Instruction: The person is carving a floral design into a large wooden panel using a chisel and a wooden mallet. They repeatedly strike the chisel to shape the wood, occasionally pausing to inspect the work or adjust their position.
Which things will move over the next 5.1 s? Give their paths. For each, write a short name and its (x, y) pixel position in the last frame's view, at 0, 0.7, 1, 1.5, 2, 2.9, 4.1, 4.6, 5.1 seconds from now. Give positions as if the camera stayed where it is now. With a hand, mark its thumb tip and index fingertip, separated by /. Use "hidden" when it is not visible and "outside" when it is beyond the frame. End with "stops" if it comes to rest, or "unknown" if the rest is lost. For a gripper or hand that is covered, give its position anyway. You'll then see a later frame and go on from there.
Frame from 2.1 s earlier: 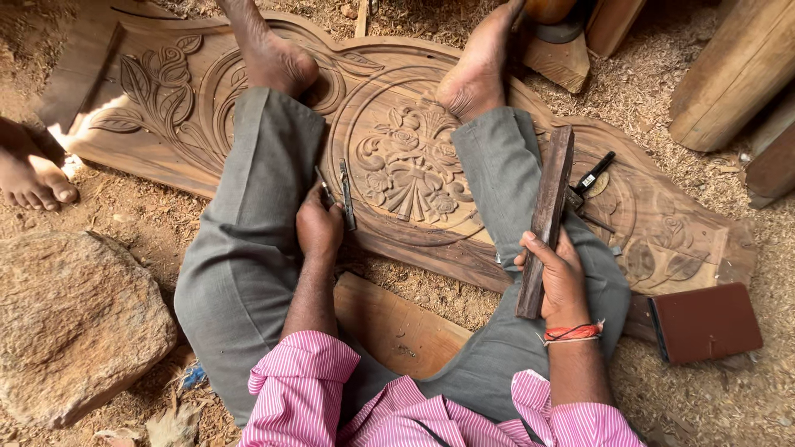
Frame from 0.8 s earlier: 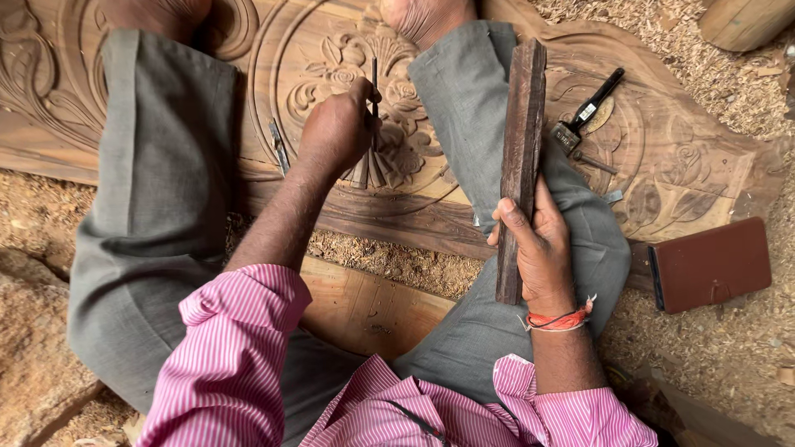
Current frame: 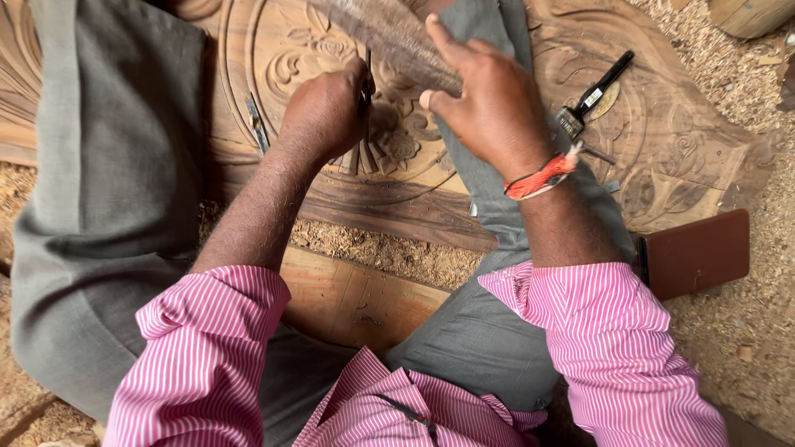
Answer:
dark wooden mallet stick: (404, 43) (415, 35) (453, 38) (415, 43) (441, 48) (450, 51) (449, 55) (438, 50) (416, 52)
left hand: (364, 102)/(361, 81) (375, 106)/(355, 83) (369, 97)/(361, 79) (360, 99)/(355, 82) (378, 114)/(355, 89) (366, 114)/(359, 98) (370, 116)/(357, 96) (379, 118)/(356, 96) (364, 116)/(355, 99)
right hand: (421, 98)/(434, 9) (432, 85)/(437, 10) (439, 66)/(458, 28) (438, 92)/(440, 29) (438, 70)/(460, 45) (432, 63)/(464, 47) (433, 77)/(457, 50) (422, 89)/(440, 30) (424, 96)/(440, 30)

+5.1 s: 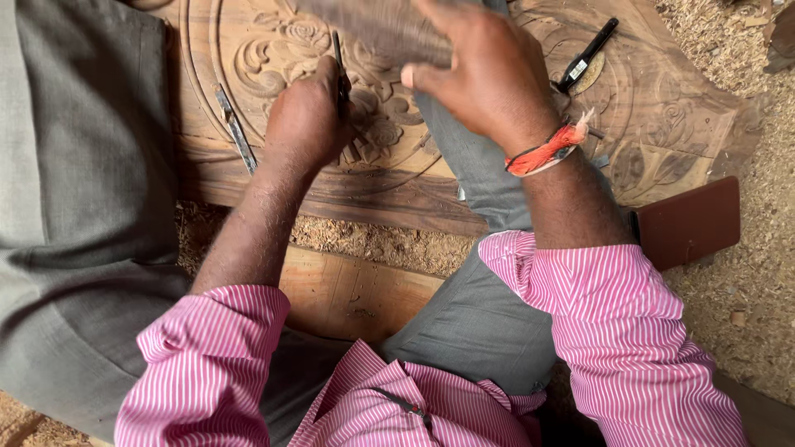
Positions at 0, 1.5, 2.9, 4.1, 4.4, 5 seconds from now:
dark wooden mallet stick: (391, 29) (374, 31) (593, 186) (529, 200) (541, 205) (528, 202)
thin steel chisel: (342, 78) (336, 99) (205, 255) (298, 276) (257, 273) (338, 283)
left hand: (341, 101)/(330, 83) (350, 117)/(331, 106) (241, 268)/(239, 237) (322, 308)/(316, 274) (300, 291)/(296, 264) (350, 300)/(344, 278)
right hand: (403, 78)/(416, 3) (399, 91)/outside (547, 204)/(552, 160) (520, 219)/(513, 203) (535, 216)/(525, 207) (521, 216)/(511, 196)

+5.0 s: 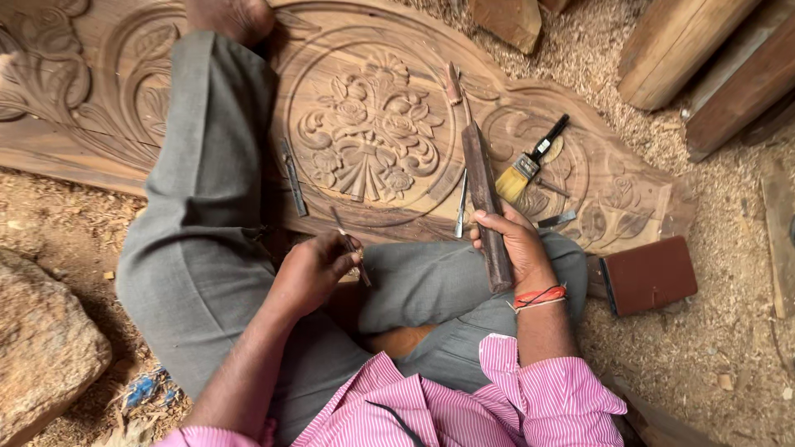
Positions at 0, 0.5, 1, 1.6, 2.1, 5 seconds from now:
thin steel chisel: (350, 246) (357, 154) (373, 143) (373, 143) (373, 143) (379, 147)
left hand: (358, 258)/(354, 246) (364, 160)/(353, 154) (368, 158)/(364, 143) stops
right hand: (482, 212)/(477, 203) (480, 206)/(468, 201) (479, 204)/(467, 198) (479, 203)/(468, 197) (475, 203)/(466, 194) (443, 148)/(468, 141)

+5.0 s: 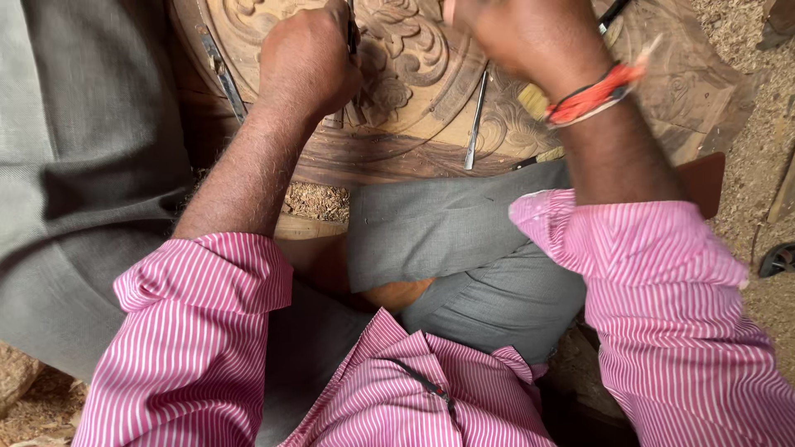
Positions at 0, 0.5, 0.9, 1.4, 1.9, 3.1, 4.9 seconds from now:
dark wooden mallet stick: hidden hidden hidden (458, 12) (509, 61) (500, 40) hidden
thin steel chisel: (352, 31) (350, 40) (351, 35) (348, 49) (346, 23) (348, 31) (354, 35)
left hand: (335, 54)/(331, 33) (336, 56)/(335, 34) (338, 62)/(333, 38) (357, 61)/(344, 37) (339, 45)/(334, 22) (342, 55)/(332, 34) (340, 60)/(329, 24)

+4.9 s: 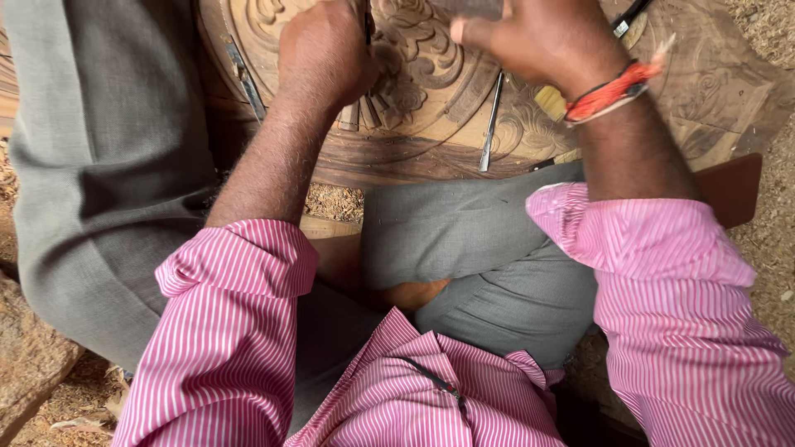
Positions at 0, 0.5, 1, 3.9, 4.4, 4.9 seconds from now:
dark wooden mallet stick: hidden hidden (497, 8) hidden hidden (462, 19)
thin steel chisel: (369, 25) (366, 22) (369, 18) (362, 27) (359, 38) (361, 42)
left hand: (356, 51)/(344, 15) (346, 45)/(343, 16) (354, 45)/(345, 17) (344, 50)/(343, 28) (352, 59)/(342, 32) (354, 70)/(349, 45)

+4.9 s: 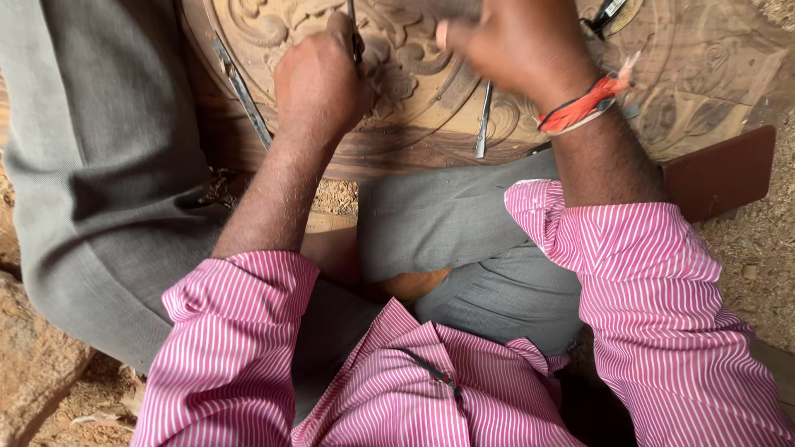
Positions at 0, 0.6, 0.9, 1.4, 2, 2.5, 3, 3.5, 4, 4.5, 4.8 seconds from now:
dark wooden mallet stick: (453, 12) outside (564, 26) (568, 26) (530, 30) (461, 4) (496, 28) (507, 52) (455, 118) (455, 124) (462, 113)
thin steel chisel: (355, 40) (356, 62) (256, 54) (332, 57) (353, 28) (351, 24) (236, 37) (270, 49) (296, 58) (296, 64) (298, 69)
left hand: (350, 69)/(344, 43) (363, 63)/(351, 45) (308, 74)/(291, 63) (345, 72)/(325, 58) (351, 36)/(341, 11) (352, 39)/(338, 17) (267, 45)/(253, 17) (293, 85)/(285, 70) (331, 80)/(322, 62) (326, 81)/(321, 68) (327, 87)/(322, 77)
right hand: (445, 40)/(471, 9) (475, 48)/outside (552, 24)/(550, 1) (558, 7)/(556, 5) (517, 6)/outside (449, 25)/(486, 18) (493, 69)/(492, 22) (504, 19)/(495, 13) (349, 152)/(364, 120) (358, 145)/(373, 104) (363, 134)/(375, 76)

